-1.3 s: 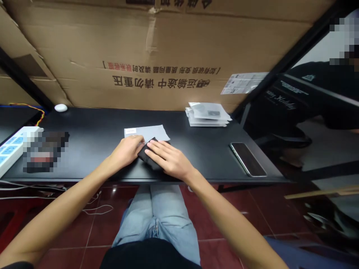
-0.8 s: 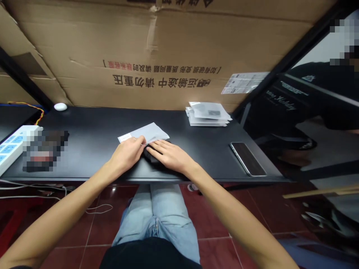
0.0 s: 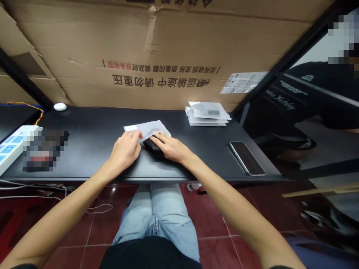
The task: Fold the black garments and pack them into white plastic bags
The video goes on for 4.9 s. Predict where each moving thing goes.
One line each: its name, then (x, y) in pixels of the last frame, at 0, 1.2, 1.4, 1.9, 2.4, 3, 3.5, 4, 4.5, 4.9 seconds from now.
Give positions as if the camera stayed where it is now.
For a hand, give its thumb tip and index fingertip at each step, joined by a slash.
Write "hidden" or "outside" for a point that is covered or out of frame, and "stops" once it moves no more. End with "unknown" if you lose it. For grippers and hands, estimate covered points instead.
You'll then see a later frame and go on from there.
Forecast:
folded black garment: (153, 146) (150, 141) (151, 140) (152, 140) (155, 139) hidden hidden hidden hidden hidden
translucent white plastic bag: (147, 131) (149, 129) (153, 129) (154, 131) stops
left hand: (138, 144)/(143, 138) (140, 141)/(143, 134) (143, 141)/(146, 134) (145, 143)/(148, 135) (143, 140)/(140, 132) (138, 141)/(132, 148) (141, 137)/(133, 145) stops
right hand: (164, 144)/(150, 138) (159, 142)/(148, 130) (160, 139)/(151, 128) (158, 140)/(151, 132) (157, 148)/(150, 147) (148, 141)/(147, 127) (139, 146)/(140, 142) (140, 143)/(139, 144) (150, 142)/(150, 144) (170, 141)/(167, 143)

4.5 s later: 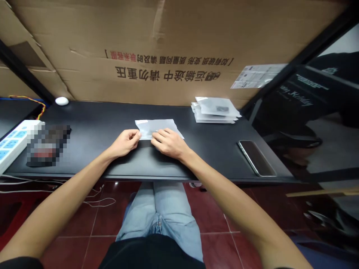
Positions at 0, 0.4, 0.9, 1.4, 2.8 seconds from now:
translucent white plastic bag: (158, 129) (158, 130) (161, 131) (155, 126) (215, 104)
right hand: (155, 140)/(154, 142) (175, 139)/(172, 141) (185, 142)/(180, 140) (174, 127)/(158, 116) (204, 113)/(209, 98)

